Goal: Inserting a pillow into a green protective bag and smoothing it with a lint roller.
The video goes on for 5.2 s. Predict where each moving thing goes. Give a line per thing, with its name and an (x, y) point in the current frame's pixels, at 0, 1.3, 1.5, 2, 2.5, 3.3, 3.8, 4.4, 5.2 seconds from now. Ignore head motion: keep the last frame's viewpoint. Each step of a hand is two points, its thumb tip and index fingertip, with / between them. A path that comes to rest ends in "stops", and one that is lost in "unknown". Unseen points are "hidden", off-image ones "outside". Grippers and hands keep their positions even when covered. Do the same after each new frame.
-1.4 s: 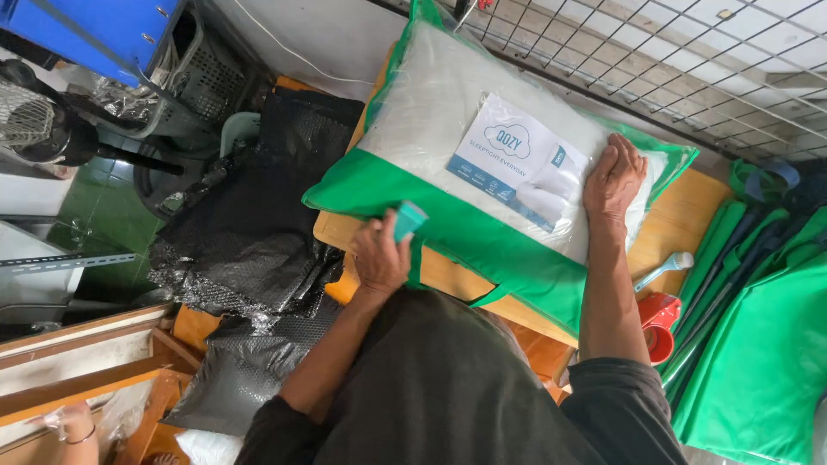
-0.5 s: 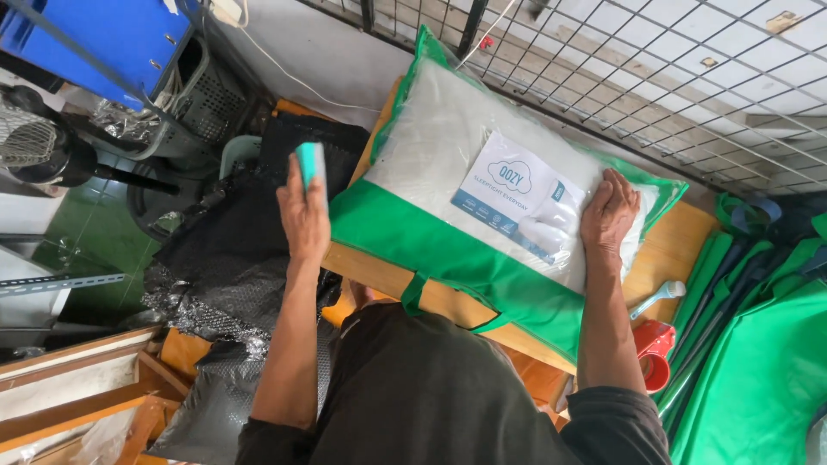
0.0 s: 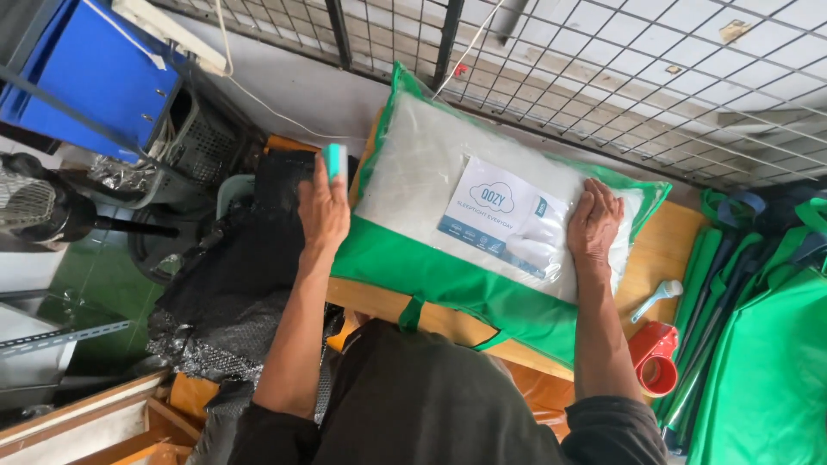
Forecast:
teal rectangular block brush: (335, 164) (359, 90) (433, 94) (520, 173) (424, 98) (664, 206) (657, 190) (673, 229) (661, 246)
light blue round-headed brush: (659, 297) (659, 297) (659, 297) (659, 297) (659, 297) (659, 297) (659, 297) (659, 297) (642, 285)
left hand: (334, 176)/(319, 157) (362, 97)/(345, 89) (439, 113)/(417, 73) (493, 160)/(472, 127) (480, 171)/(448, 130) (480, 168)/(446, 131) (478, 166)/(443, 130) stops
right hand: (588, 193)/(586, 179) (590, 197)/(589, 182) (595, 182)/(602, 167) (517, 204)/(525, 157) (426, 111)/(426, 102) (659, 214)/(669, 213) (644, 203)/(670, 186) (654, 246)/(682, 234) (634, 298)/(650, 297)

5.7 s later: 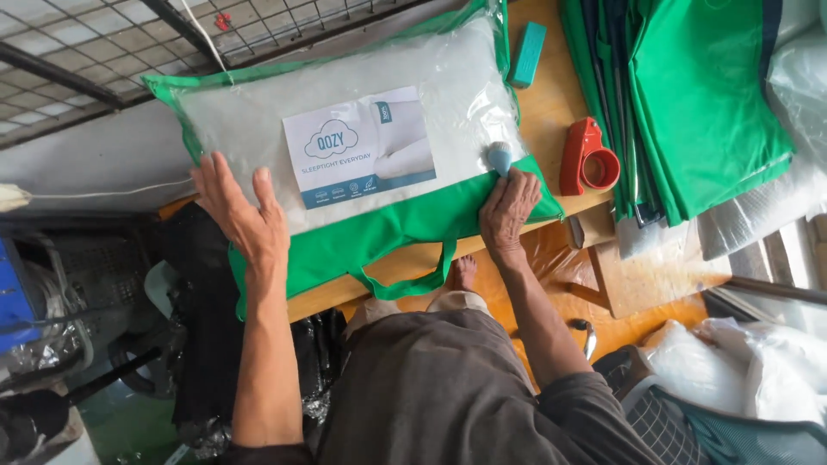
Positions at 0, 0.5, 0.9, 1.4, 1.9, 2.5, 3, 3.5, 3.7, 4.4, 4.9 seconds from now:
white pillow in green and clear bag: (362, 155) (362, 155) (370, 156) (367, 162) (363, 168) (360, 140) (352, 124) (354, 123) (352, 125) (351, 134) (351, 132)
light blue round-headed brush: (500, 160) (480, 184) (352, 293) (357, 294) (374, 329) (388, 239) (346, 249) (362, 284) (371, 293) (368, 304) (390, 294)
left hand: (265, 172)/(217, 154) (351, 267)/(337, 271) (362, 277)/(352, 279) (378, 291)/(368, 274) (386, 326)/(364, 282) (353, 260)/(329, 240) (369, 272)/(357, 253) (385, 285)/(371, 263) (389, 292)/(370, 264) (356, 261)/(353, 256) (361, 260)/(356, 255)
right hand: (505, 180)/(507, 171) (494, 198)/(488, 185) (374, 288)/(352, 278) (382, 281)/(362, 280) (397, 316)/(382, 316) (403, 231)/(391, 212) (365, 238)/(350, 224) (378, 278)/(368, 266) (385, 283)/(376, 272) (381, 300)/(379, 285) (404, 292)/(391, 257)

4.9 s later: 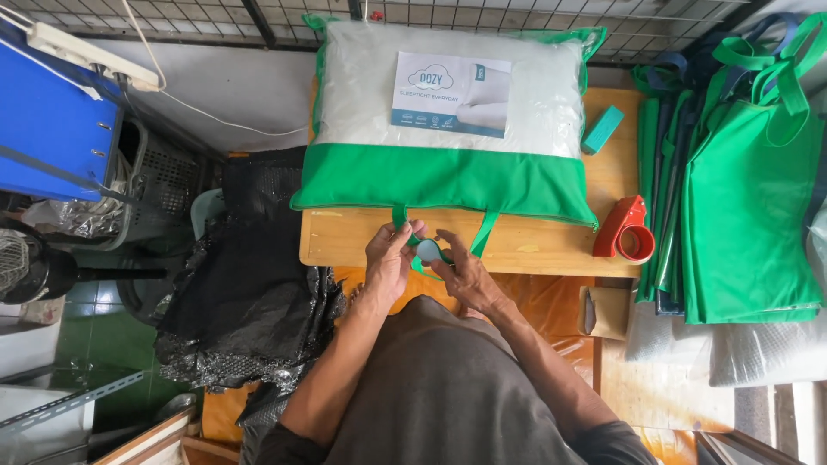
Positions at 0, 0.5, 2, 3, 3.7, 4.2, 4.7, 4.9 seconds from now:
light blue round-headed brush: (429, 252) (417, 247) (431, 247) (460, 253) (469, 240) (461, 237) (481, 226) (452, 266)
left hand: (411, 224)/(407, 221) (406, 222)/(405, 219) (416, 232)/(417, 238) (417, 258)/(411, 267) (433, 248)/(424, 262) (434, 259)/(428, 271) (435, 272)/(429, 284) (437, 271)/(431, 283)
right hand: (436, 264)/(436, 233) (423, 258)/(420, 236) (437, 259)/(433, 237) (464, 257)/(456, 241) (475, 251)/(473, 230) (464, 243)/(464, 234) (488, 234)/(488, 226) (465, 269)/(458, 263)

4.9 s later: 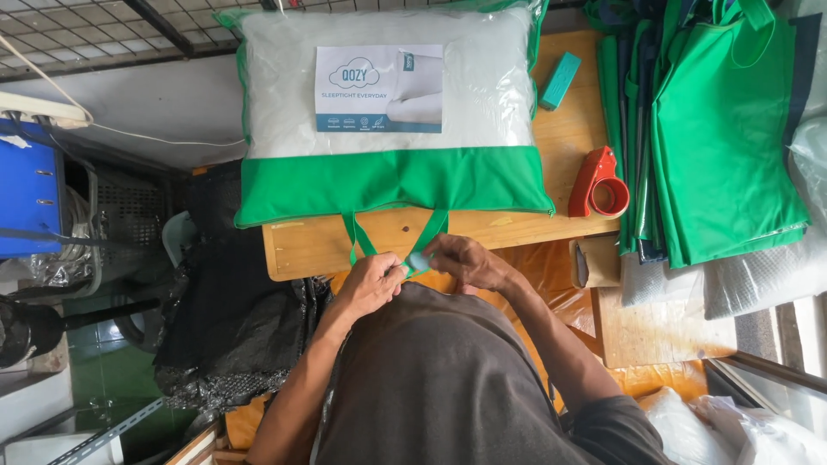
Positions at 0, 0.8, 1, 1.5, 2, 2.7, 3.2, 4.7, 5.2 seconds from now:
light blue round-headed brush: (420, 261) (456, 152) (415, 147) (421, 152) (441, 167) (391, 109) (380, 136) (354, 178) (436, 197)
left hand: (404, 271)/(400, 283) (391, 107)/(390, 106) (391, 105)/(388, 107) (388, 101)/(385, 108) (389, 101)/(388, 106) (378, 110)/(388, 104) (386, 99)/(404, 93) (407, 88)/(401, 77) (405, 88)/(399, 78)
right hand: (434, 261)/(426, 257) (465, 161)/(461, 151) (423, 156)/(417, 146) (435, 161)/(425, 153) (454, 182)/(444, 167) (395, 124)/(393, 106) (387, 148)/(382, 131) (363, 188)/(360, 189) (446, 208)/(440, 205)

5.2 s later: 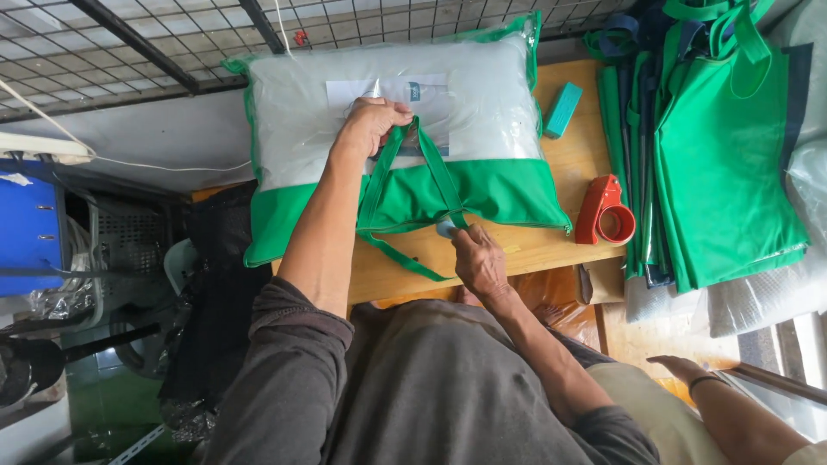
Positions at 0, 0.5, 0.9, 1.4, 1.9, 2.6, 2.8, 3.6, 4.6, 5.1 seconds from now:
white pillow in green and clear bag: (398, 138) (401, 138) (395, 139) (398, 142) (403, 138) (395, 142) (400, 143) (394, 144) (398, 211) (413, 223)
light blue round-headed brush: (447, 229) (431, 220) (471, 231) (463, 250) (550, 211) (314, 255) (261, 259) (376, 234) (551, 205) (540, 296)
left hand: (412, 118)/(405, 109) (411, 120)/(405, 110) (412, 118)/(407, 112) (409, 117)/(409, 112) (427, 276)/(425, 271) (291, 240)/(290, 245) (291, 252)/(292, 253) (360, 223)/(361, 227) (351, 290)/(348, 280) (336, 273)/(342, 260)
right hand: (457, 240)/(451, 237) (443, 230)/(436, 226) (478, 240)/(475, 227) (470, 261)/(466, 245) (551, 223)/(563, 210) (326, 255)/(322, 254) (277, 265)/(265, 259) (392, 242)/(392, 249) (531, 208)/(551, 220) (517, 289)/(522, 312)

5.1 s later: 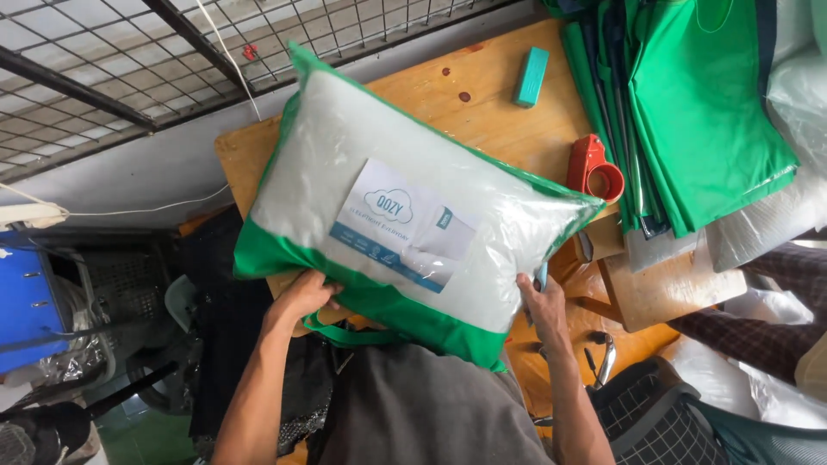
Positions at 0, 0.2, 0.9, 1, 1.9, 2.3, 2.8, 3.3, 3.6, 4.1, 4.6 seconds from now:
white pillow in green and clear bag: (403, 226) (404, 199) (416, 174) (412, 183) stops
light blue round-headed brush: (541, 274) (528, 297) (493, 311) (479, 319) (381, 353) (397, 344) (421, 327) (470, 302) (466, 305) (504, 293) (542, 280)
left hand: (337, 291)/(340, 275) (335, 240)/(325, 241) (370, 341)/(375, 342) (377, 346)/(381, 343) (373, 345)/(374, 351) (377, 338)/(382, 338) (401, 318)/(409, 312) (421, 310)/(426, 304) (449, 298)/(451, 292) (465, 296)/(467, 291) (481, 292)/(484, 290)
right hand: (518, 272)/(527, 293) (510, 288)/(509, 308) (496, 305)/(495, 328) (484, 320)/(485, 332) (393, 354)/(398, 348) (408, 348)/(416, 344) (431, 334)/(438, 329) (473, 310)/(480, 307) (474, 314)/(480, 309) (509, 301)/(515, 298) (546, 291)/(551, 292)

